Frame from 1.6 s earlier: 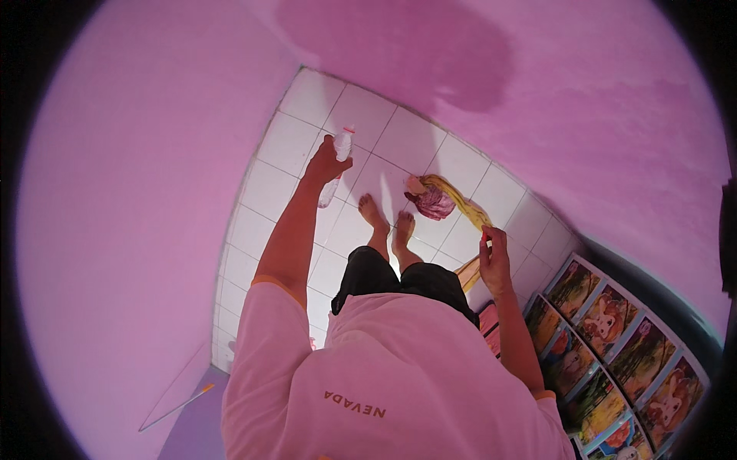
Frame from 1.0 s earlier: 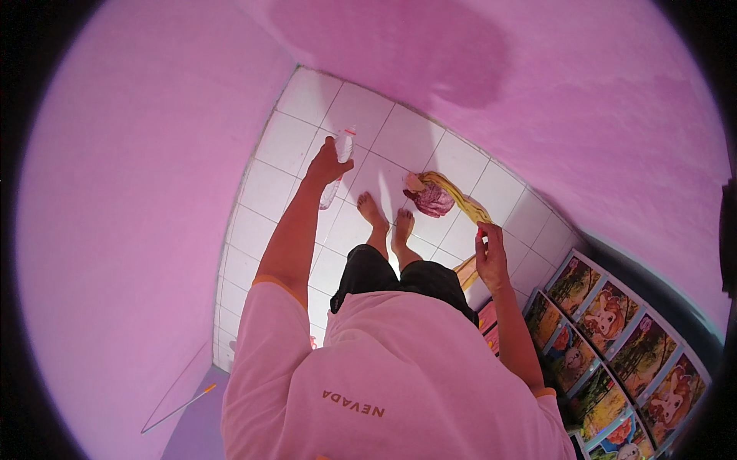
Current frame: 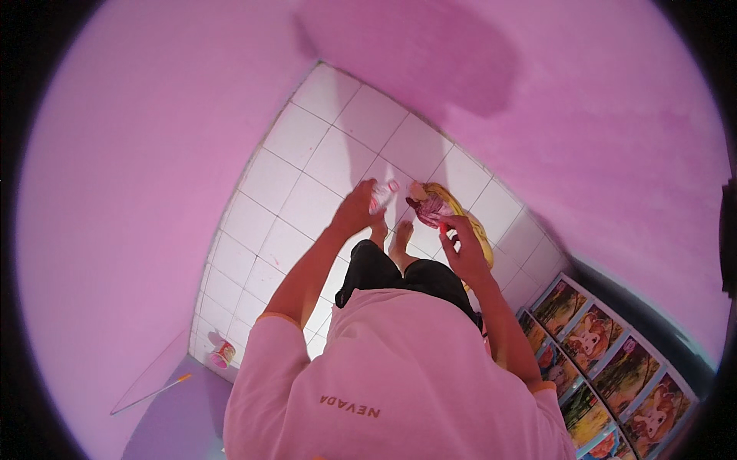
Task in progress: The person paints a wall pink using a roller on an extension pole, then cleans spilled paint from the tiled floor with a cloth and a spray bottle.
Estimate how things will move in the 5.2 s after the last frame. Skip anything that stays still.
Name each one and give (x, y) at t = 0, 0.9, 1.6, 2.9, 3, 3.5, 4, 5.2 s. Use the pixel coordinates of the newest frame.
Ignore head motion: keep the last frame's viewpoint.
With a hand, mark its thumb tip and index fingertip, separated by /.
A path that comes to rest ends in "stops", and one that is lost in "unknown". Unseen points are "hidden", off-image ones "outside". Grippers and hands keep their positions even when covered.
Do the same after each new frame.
clear plastic bottle: (378, 200) (362, 347) (304, 420) outside outside outside outside outside
red bottle cap: (444, 229) outside outside outside outside outside hidden hidden
left hand: (385, 212)/(373, 180) (379, 341)/(350, 325) (316, 418)/(291, 414) outside outside outside (258, 458)/outside (334, 317)/(335, 315)
right hand: (444, 236)/(444, 220) (372, 335)/(357, 331) (296, 428)/(286, 430) (284, 347)/(290, 341) (297, 359)/(306, 356) (297, 401)/(304, 396) (330, 398)/(338, 394) (461, 339)/(463, 337)

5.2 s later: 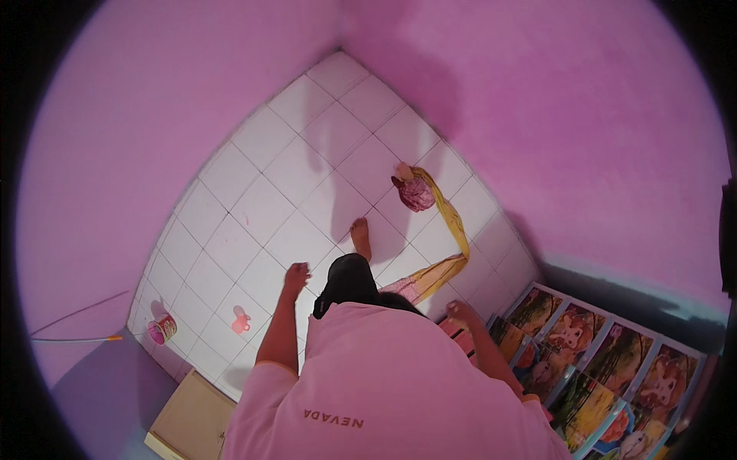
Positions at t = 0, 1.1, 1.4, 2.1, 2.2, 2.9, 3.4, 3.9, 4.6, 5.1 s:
left hand: (307, 263)/(307, 265) (370, 222)/(367, 229) (352, 212)/(354, 219) (312, 158)/(313, 166) (316, 158)/(317, 165) (346, 233)/(350, 242) (296, 160)/(298, 167) (344, 212)/(345, 221) (313, 182)/(314, 189) (347, 222)/(350, 230)
right hand: (447, 307)/(448, 307) (484, 137)/(484, 141) (466, 128)/(467, 132) (457, 109)/(459, 115) (463, 116)/(465, 123) (445, 91)/(448, 95) (453, 124)/(457, 130) (465, 125)/(469, 131) (437, 101)/(440, 106) (460, 124)/(463, 128)

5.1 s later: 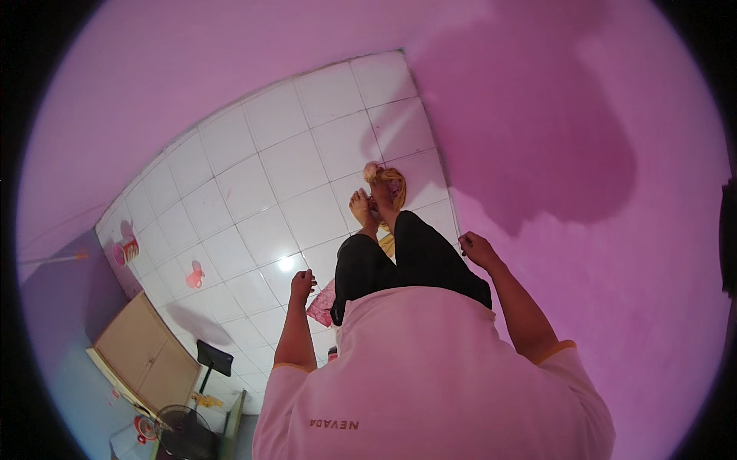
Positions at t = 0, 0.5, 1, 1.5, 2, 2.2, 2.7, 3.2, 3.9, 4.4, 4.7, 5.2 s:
left hand: (310, 267)/(311, 271) (301, 222)/(302, 225) (298, 281)/(299, 285) (303, 193)/(305, 195) (317, 241)/(316, 246) (341, 249)/(341, 254) (313, 220)/(316, 225) (282, 165)/(286, 168) (301, 198)/(306, 203) (334, 242)/(339, 244) (358, 250)/(365, 253) (282, 166)/(287, 168)
right hand: (461, 240)/(462, 242) (465, 260)/(466, 261) (461, 230)/(461, 232) (473, 223)/(472, 225) (485, 196)/(485, 199) (479, 177)/(480, 179) (468, 117)/(470, 120) (470, 127)/(474, 130) (461, 94)/(463, 97) (458, 105)/(462, 106) (436, 74)/(440, 75) (459, 95)/(463, 98)

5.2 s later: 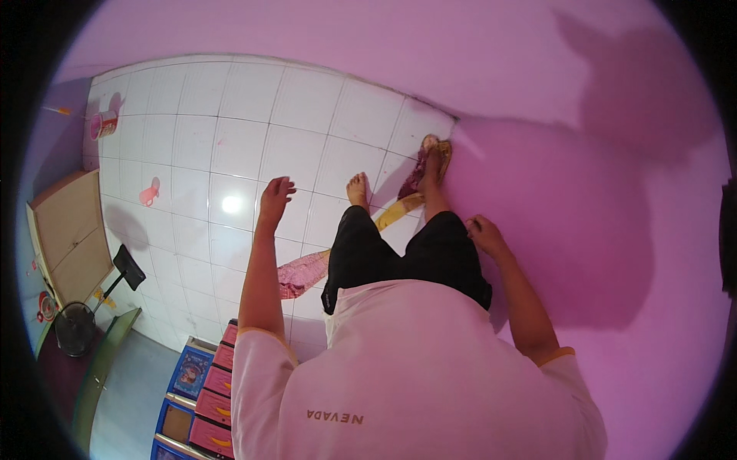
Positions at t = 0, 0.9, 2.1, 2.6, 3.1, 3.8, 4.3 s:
left hand: (285, 182)/(287, 182) (309, 227)/(312, 229) (286, 203)/(288, 207) (289, 246)/(291, 249) (279, 209)/(280, 214) (300, 280)/(302, 285) (278, 178)/(282, 176)
right hand: (469, 222)/(470, 223) (458, 244)/(459, 241) (483, 193)/(484, 191) (469, 221)/(472, 219) (468, 210)/(470, 208) (463, 233)/(464, 231) (525, 172)/(526, 169)

